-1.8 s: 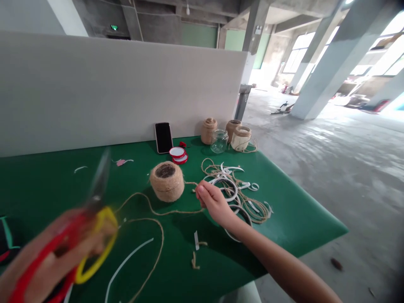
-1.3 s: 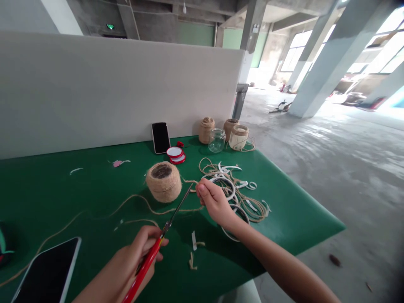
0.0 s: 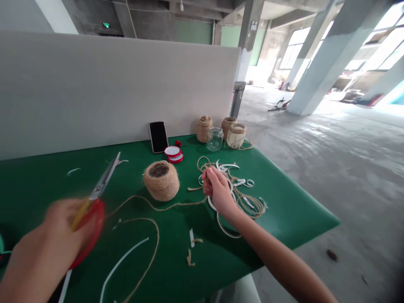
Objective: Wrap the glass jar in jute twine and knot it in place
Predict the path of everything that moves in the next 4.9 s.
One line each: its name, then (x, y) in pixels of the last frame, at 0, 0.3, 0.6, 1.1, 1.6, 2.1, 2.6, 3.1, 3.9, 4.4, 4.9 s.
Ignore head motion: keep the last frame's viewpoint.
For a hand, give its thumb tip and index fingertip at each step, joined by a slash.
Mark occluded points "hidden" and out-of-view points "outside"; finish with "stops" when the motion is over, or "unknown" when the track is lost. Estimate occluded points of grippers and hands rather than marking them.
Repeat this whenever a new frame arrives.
scissors with red and yellow handles: (111, 214) (96, 210) (111, 203) (109, 207) stops
thin white tape roll: (230, 220) (230, 220) (230, 220) (230, 220) (230, 220) (218, 221) (189, 203) (182, 207) (186, 211) (182, 213) (182, 214)
long piece of jute twine: (153, 207) (153, 207) (154, 208) (173, 249) (157, 243) (147, 271) (154, 258) (158, 247) (156, 252) (152, 261) (154, 257)
right hand: (209, 168)/(206, 179) (207, 169)/(205, 177) (199, 174)/(196, 180) (176, 211)/(173, 212) (216, 201)/(210, 203) (219, 206)/(218, 206) (193, 209)/(195, 202) (199, 214)/(194, 217) (197, 230)/(194, 235) (196, 216)/(187, 227) (198, 225)/(191, 231)

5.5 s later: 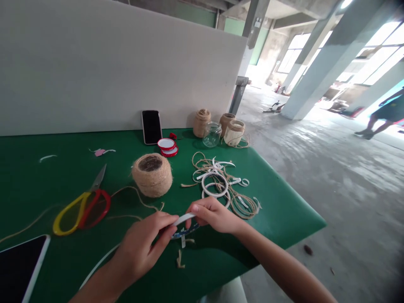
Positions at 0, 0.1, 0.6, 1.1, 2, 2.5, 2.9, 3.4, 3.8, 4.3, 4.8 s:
thin white tape roll: (186, 225) (185, 226) (186, 232) (190, 230) (184, 224) (187, 225) (198, 206) (207, 198) (212, 185) stops
long piece of jute twine: (142, 202) (142, 202) (142, 202) (142, 202) (142, 202) (142, 202) (142, 202) (142, 253) (143, 248) (151, 242) (144, 246)
small piece of white tape: hidden hidden hidden hidden hidden hidden (171, 230) (160, 207) (161, 198) (162, 202) (161, 203)
left hand: (172, 229)/(178, 220) (172, 228)/(176, 221) (169, 233)/(171, 234) (172, 233)/(175, 238) (178, 227)/(178, 232) (183, 237)/(184, 245) (167, 222)/(168, 231) (157, 212)/(159, 213) (158, 208)/(157, 202) (158, 212)/(154, 211) (159, 205)/(157, 212)
right hand: (192, 207)/(186, 227) (192, 203)/(185, 224) (189, 206)/(185, 227) (188, 202)/(182, 212) (186, 238)/(182, 249) (194, 236)/(194, 252) (203, 215)/(206, 230) (193, 212)/(192, 209) (169, 206)/(170, 214) (165, 202)/(164, 203) (164, 208)/(163, 207)

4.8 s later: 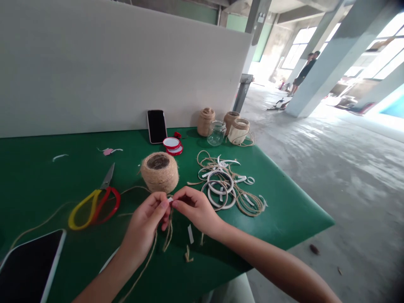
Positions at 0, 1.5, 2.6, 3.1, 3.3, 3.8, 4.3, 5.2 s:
long piece of jute twine: (155, 240) (156, 241) (161, 248) (161, 249) (162, 249) (165, 246) (168, 242) (159, 247)
small piece of white tape: (170, 199) (174, 204) (177, 207) (177, 205) (176, 204) (177, 205) (177, 206) (173, 206)
left hand: (168, 202)/(167, 208) (175, 203)/(169, 208) (178, 205)/(172, 207) (177, 205)/(169, 194) (175, 209)/(171, 210) (173, 211)/(176, 210) (173, 210)/(174, 209) (172, 206)/(171, 211)
right hand: (173, 204)/(172, 203) (177, 204)/(175, 205) (181, 210)/(178, 210) (178, 205)/(178, 207) (179, 204)/(179, 206) (180, 206)/(180, 207) (179, 207)/(181, 208) (175, 205)/(177, 208)

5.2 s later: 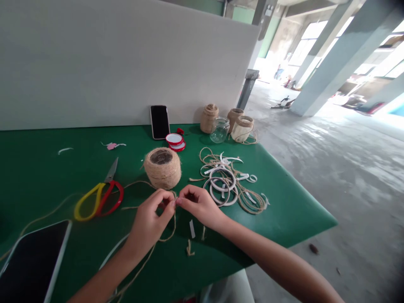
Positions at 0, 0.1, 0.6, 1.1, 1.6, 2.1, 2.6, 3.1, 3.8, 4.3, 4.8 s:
long piece of jute twine: (162, 240) (161, 241) (159, 242) (161, 243) (157, 238) (157, 238) (155, 242) (152, 252) (161, 246) (166, 242) (162, 243)
small piece of white tape: (175, 201) (175, 203) (175, 199) (175, 198) (175, 198) (172, 198) (179, 200) (192, 205) stops
left hand: (174, 201)/(174, 206) (173, 200)/(172, 207) (170, 200)/(168, 205) (169, 200)/(168, 206) (170, 200)/(168, 205) (167, 198)/(166, 203) (167, 201)/(175, 192) (181, 202)/(182, 211) (178, 201)/(182, 204) (179, 204)/(174, 213) (178, 200)/(178, 201)
right hand: (177, 200)/(180, 203) (177, 200)/(180, 203) (180, 198)/(181, 201) (177, 199)/(183, 201) (180, 199)/(180, 202) (180, 198)/(180, 202) (184, 194)/(180, 198) (184, 195)/(181, 197) (184, 193)/(182, 196) stops

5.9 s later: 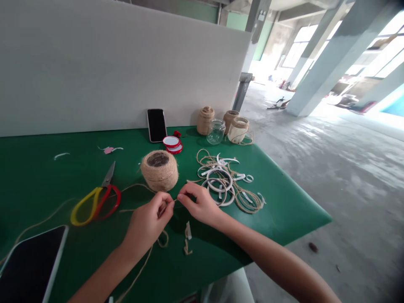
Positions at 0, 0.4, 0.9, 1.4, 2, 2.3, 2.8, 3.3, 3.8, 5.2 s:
long piece of jute twine: (158, 242) (158, 243) (157, 235) (161, 222) (165, 220) (163, 220) (160, 220) (157, 222) (156, 225) (153, 223)
left hand: (173, 205)/(171, 206) (173, 204)/(171, 206) (171, 202)/(170, 202) (169, 186)/(164, 189) (170, 182)/(163, 186) (169, 181)/(162, 185) (164, 184)/(155, 189) (156, 186)/(152, 186) (147, 183)/(146, 178) (146, 189)/(145, 186)
right hand: (180, 196)/(181, 203) (180, 200)/(176, 194) (180, 193)/(179, 201) (192, 170)/(181, 157) (179, 170)/(164, 159) (175, 170)/(164, 160) (175, 169)/(162, 163) (172, 169)/(161, 162) (175, 168)/(163, 161) (170, 173)/(162, 161)

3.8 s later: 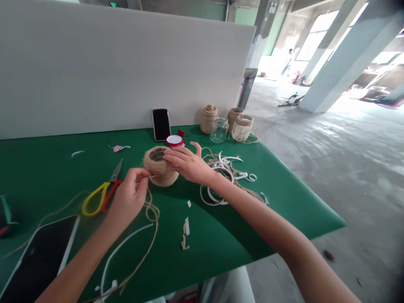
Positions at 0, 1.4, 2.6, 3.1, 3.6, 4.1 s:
twine-wrapped glass jar: (162, 167) (159, 167) (160, 167) (159, 167) (161, 167) (166, 180)
long piece of jute twine: (155, 219) (153, 217) (152, 211) (151, 212) stops
left hand: (148, 178)/(147, 175) (147, 184)/(147, 182) (143, 180)/(141, 177) (143, 172)/(140, 161) (146, 172)/(143, 164) (154, 177)/(147, 175)
right hand: (174, 165)/(163, 158) (170, 170)/(162, 158) (167, 171)/(162, 160) (159, 185)/(177, 143) (157, 184)/(178, 146) (169, 190)/(173, 157)

